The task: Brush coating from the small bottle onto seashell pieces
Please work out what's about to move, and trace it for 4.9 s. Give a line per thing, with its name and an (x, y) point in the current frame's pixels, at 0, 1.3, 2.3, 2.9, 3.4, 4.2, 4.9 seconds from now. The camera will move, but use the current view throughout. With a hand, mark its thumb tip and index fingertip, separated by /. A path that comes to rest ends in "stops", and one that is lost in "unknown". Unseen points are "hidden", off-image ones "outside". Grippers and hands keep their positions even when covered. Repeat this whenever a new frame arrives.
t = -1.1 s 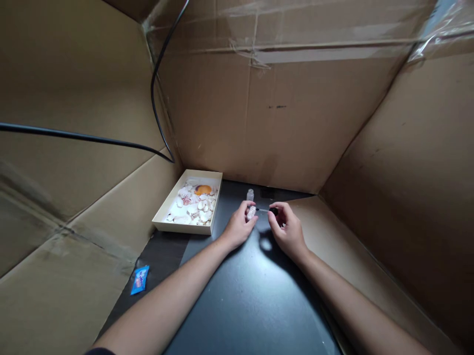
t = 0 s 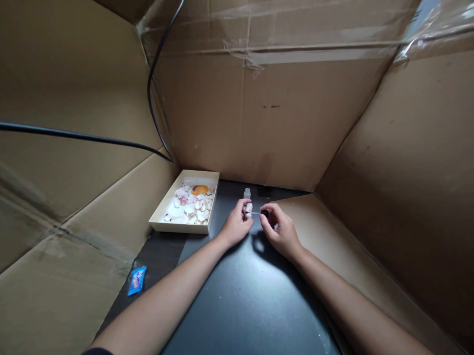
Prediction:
small white seashell piece: (249, 210) (248, 209) (248, 208) (254, 213) (253, 220) (252, 209) (248, 208)
left hand: (251, 219)/(252, 203) (251, 218)/(251, 203) (250, 219)/(250, 200) (248, 217)/(252, 210) (252, 225)/(254, 215) (251, 218)/(248, 216) (249, 218)/(250, 209)

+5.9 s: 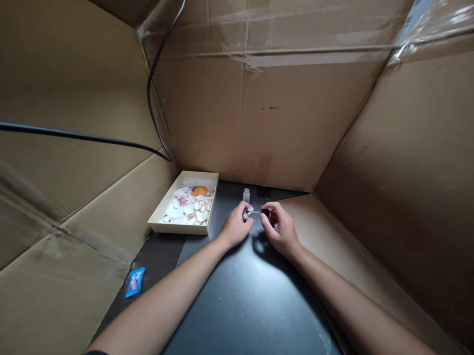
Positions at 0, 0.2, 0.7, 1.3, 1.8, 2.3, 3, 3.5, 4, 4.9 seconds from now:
left hand: (250, 219)/(251, 214) (250, 219)/(251, 214) (250, 217)/(250, 214) (249, 217)/(249, 214) (249, 218)/(248, 216) (249, 217)/(250, 207) (250, 219)/(253, 207) (249, 219)/(250, 206) (246, 218)/(248, 206) (242, 210)/(247, 205)

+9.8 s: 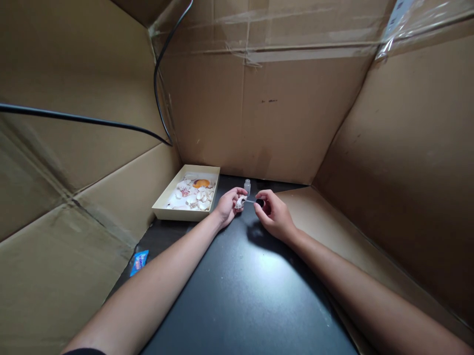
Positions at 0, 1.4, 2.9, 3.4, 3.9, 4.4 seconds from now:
black bottle cap with brush: (260, 203) (261, 197) (263, 195) (264, 197) (268, 195) (262, 156)
left hand: (241, 198)/(245, 194) (242, 197)/(249, 190) (248, 198)/(252, 197) (250, 201)/(252, 196) (250, 204)/(252, 196) (245, 195)/(247, 193)
right hand: (256, 205)/(257, 200) (259, 204)/(256, 196) (259, 202)/(257, 195) (260, 204)/(257, 197) (264, 200)/(262, 194) (261, 160)/(260, 154)

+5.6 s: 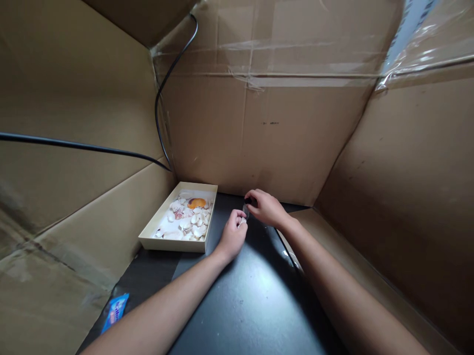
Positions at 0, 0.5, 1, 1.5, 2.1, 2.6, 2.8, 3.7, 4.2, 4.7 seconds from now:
black bottle cap with brush: (250, 201) (249, 202) (253, 200) (255, 202) (258, 204) (259, 202) (257, 202) (251, 201) (252, 204) (260, 196)
small clear bottle: (246, 211) (247, 212) (249, 210) (249, 212) (252, 214) (253, 214) (253, 215) (250, 216) (251, 219) (253, 222)
left hand: (245, 221)/(245, 218) (242, 221)/(243, 216) (247, 219)/(246, 215) (249, 220)/(243, 216) (249, 223)/(245, 218) (251, 223)/(247, 219) (251, 222)/(247, 219) (253, 224)/(247, 219) (252, 228)/(248, 224) (252, 231)/(250, 227)
right hand: (249, 205)/(245, 201) (248, 207)/(243, 202) (253, 202)/(248, 199) (253, 202)/(253, 201) (251, 201)/(264, 210) (255, 205)/(257, 207) (259, 207)/(250, 203) (250, 205)/(245, 202) (252, 208)/(245, 207) (257, 201)/(256, 199)

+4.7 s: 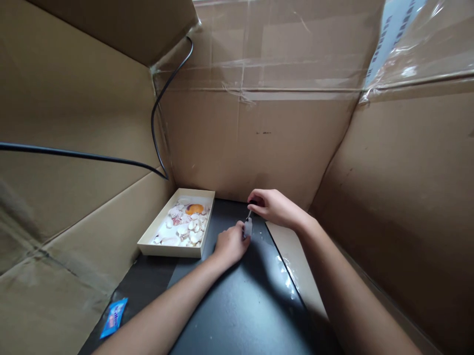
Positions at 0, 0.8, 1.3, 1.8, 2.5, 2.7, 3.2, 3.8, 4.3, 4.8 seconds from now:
small white seashell piece: hidden hidden (236, 227) (237, 232) (239, 234) stops
black bottle cap with brush: (253, 203) (253, 207) (258, 229) (253, 235) (255, 236) (256, 236) (255, 239) (254, 241) (254, 241) (258, 237)
small clear bottle: (247, 228) (242, 220) stops
left hand: (247, 236)/(245, 232) (236, 231)/(238, 230) (238, 233)/(237, 223) (240, 237)/(241, 229) (243, 238)/(241, 235) (242, 237)/(240, 236) (244, 238)/(240, 240) stops
right hand: (250, 208)/(249, 206) (252, 207)/(256, 203) (254, 233)/(252, 228) (252, 239)/(247, 231) (250, 241)/(244, 233) (250, 240)/(245, 232) (251, 240)/(246, 231) (251, 241)/(253, 235) stops

